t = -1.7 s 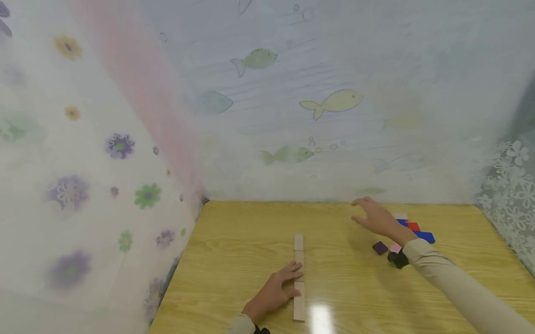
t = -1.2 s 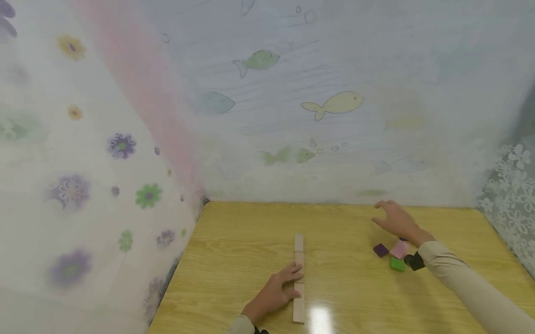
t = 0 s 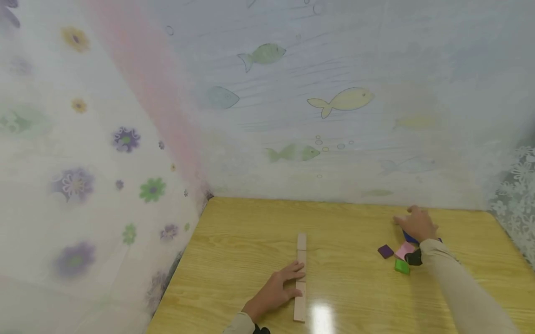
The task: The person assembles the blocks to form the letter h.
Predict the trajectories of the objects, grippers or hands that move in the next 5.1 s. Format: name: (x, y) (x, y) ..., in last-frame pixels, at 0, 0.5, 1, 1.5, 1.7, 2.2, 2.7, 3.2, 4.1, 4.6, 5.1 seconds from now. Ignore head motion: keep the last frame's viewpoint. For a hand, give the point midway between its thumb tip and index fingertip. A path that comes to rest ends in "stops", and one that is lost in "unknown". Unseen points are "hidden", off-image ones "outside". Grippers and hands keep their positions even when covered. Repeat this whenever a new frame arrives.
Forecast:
small plain wooden block: hidden hidden (400, 215) (400, 212) (398, 212) (389, 213) (379, 218) (365, 223) (335, 224) (323, 224) (316, 223)
right hand: (397, 214) (396, 216) (395, 215) (396, 211) (394, 212) (384, 212) (375, 218) (360, 222) (332, 223) (320, 223) (311, 222)

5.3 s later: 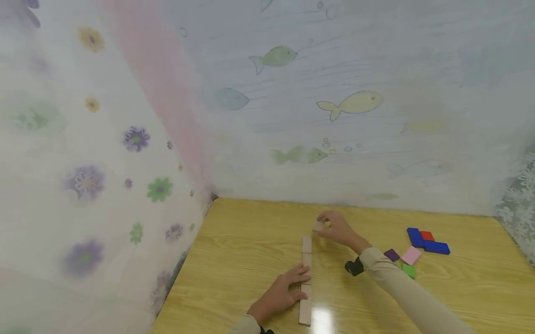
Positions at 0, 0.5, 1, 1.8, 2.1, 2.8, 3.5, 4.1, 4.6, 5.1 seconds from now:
small plain wooden block: (318, 226) (313, 226) (309, 228) (306, 229) (305, 230) (305, 231) (308, 226) stops
right hand: (314, 225) (309, 226) (305, 227) (304, 228) (300, 230) (301, 232) (305, 222) (322, 220) (336, 225) (345, 233)

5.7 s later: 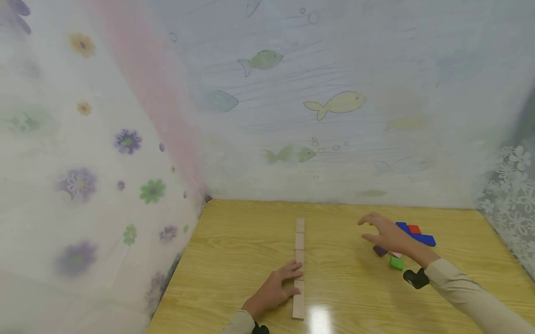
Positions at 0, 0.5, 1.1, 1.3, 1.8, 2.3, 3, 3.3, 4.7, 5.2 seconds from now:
blue rectangular block: (424, 239) (424, 239) (424, 239) (424, 239) (424, 239) (419, 236) (424, 241) (427, 238) (403, 243) (390, 252)
right hand: (357, 230) (375, 231) (396, 231) (403, 232) (417, 235) (418, 238) (424, 241) (423, 238) (399, 244) (384, 253)

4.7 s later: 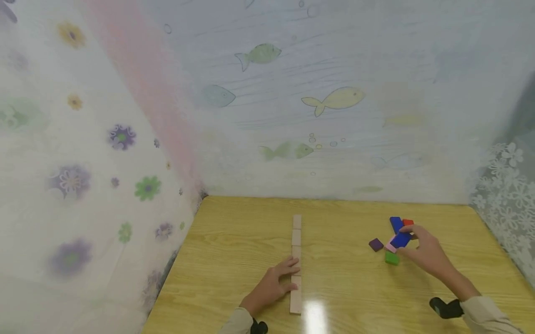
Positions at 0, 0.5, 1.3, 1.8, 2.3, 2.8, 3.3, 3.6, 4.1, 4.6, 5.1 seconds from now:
blue rectangular block: (400, 239) (388, 248) (369, 262) (361, 272) (353, 282) (346, 292) (341, 297) (339, 300) (337, 305) stops
right hand: (395, 240) (381, 249) (363, 263) (356, 273) (348, 282) (342, 293) (336, 300) (334, 303) (333, 308) stops

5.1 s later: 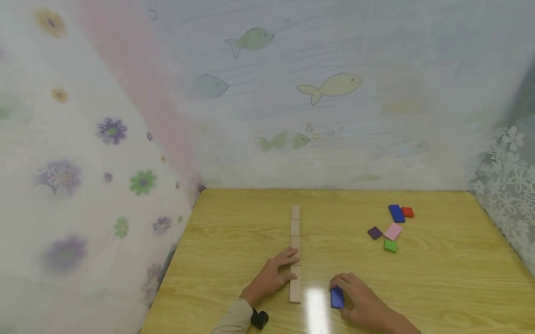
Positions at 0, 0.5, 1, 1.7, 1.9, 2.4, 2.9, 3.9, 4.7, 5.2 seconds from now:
right hand: (332, 298) (333, 299) (333, 299) (347, 273) (351, 264) (365, 245) (378, 233) (391, 219) stops

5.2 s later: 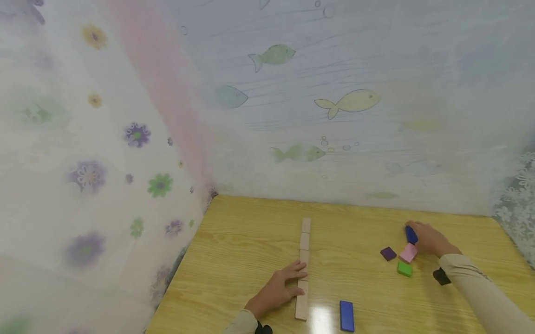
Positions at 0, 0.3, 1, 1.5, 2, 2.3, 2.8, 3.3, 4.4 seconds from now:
blue rectangular block: (411, 235) (412, 235) (416, 232) (412, 233) (400, 238) (393, 244) (383, 252) (373, 259) (360, 276)
right hand: (408, 236) (408, 237) (409, 234) (405, 233) (393, 237) (386, 243) (377, 251) (367, 257) (352, 274)

